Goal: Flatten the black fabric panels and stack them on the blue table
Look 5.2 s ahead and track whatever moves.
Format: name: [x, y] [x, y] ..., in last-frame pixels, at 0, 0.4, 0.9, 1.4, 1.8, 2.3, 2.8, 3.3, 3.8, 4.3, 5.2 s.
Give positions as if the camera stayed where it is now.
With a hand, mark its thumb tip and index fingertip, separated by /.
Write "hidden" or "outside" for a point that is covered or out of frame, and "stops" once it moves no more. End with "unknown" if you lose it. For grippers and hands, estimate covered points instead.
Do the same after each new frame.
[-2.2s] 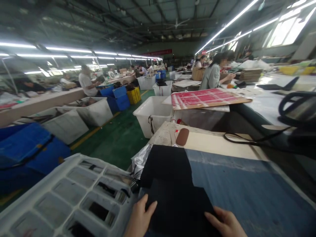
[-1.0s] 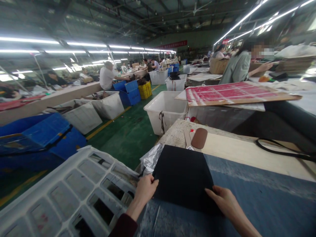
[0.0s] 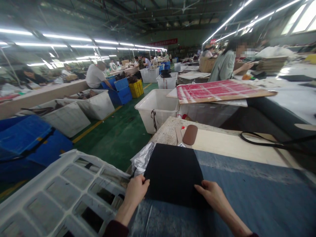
black fabric panel: [173, 173] [174, 173] [174, 174] [174, 174] [173, 174] [173, 173] [174, 173] [174, 173] [176, 173] [178, 174] [178, 183]
left hand: [148, 179]/[146, 185] [148, 172]/[146, 172] [154, 164]/[152, 159] [154, 164]/[152, 163] [154, 164]/[153, 160] [155, 163]/[154, 161] [155, 163]/[154, 161] [155, 163]/[154, 160] [172, 183]/[175, 177] [173, 185]/[175, 179] outside
right hand: [196, 185]/[204, 193] [196, 185]/[203, 193] [196, 185]/[203, 193] [196, 184]/[204, 193] [196, 185]/[203, 193] [197, 185]/[203, 193] [199, 186]/[204, 193] [199, 186]/[204, 192] [199, 186]/[204, 193] [207, 190]/[209, 191] outside

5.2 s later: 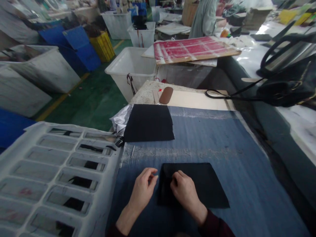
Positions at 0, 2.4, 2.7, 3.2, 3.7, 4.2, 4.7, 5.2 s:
black fabric panel: [194, 185] [151, 126] [151, 125] stops
left hand: [156, 176]/[159, 173] [131, 123]/[129, 128] [128, 122]/[128, 126] [129, 121]/[127, 126] [129, 121]/[128, 125] [130, 120]/[129, 126] [131, 121]/[128, 126] [143, 128]/[144, 126]
right hand: [176, 180]/[173, 182] [161, 120]/[163, 124] [165, 123]/[167, 127] [165, 121]/[167, 127] [167, 122]/[168, 127] stops

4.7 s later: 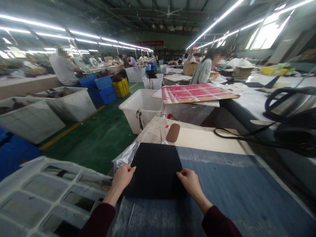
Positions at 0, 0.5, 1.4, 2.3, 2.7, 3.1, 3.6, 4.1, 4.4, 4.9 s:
black fabric panel: hidden outside outside outside outside outside [169, 233] outside outside [154, 174]
left hand: [135, 167]/[131, 173] [149, 180]/[150, 177] outside outside outside outside [140, 211]/[134, 225] outside outside [128, 175]/[126, 182]
right hand: [179, 172]/[180, 177] [178, 173]/[180, 178] outside unknown

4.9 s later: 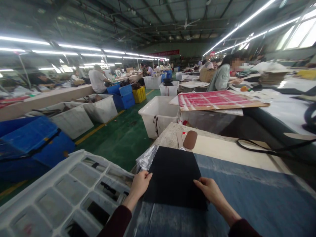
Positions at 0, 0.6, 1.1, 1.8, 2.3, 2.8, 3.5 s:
left hand: [152, 173]/[150, 180] [153, 170]/[151, 176] [154, 169]/[151, 176] [156, 169]/[153, 177] [155, 170]/[152, 176] [153, 170]/[150, 173] [169, 184]/[171, 182]
right hand: [194, 180]/[198, 189] [197, 179]/[199, 188] [198, 178]/[200, 187] [199, 180]/[201, 186] [199, 180]/[201, 187] [197, 180]/[199, 187] [205, 210]/[209, 215]

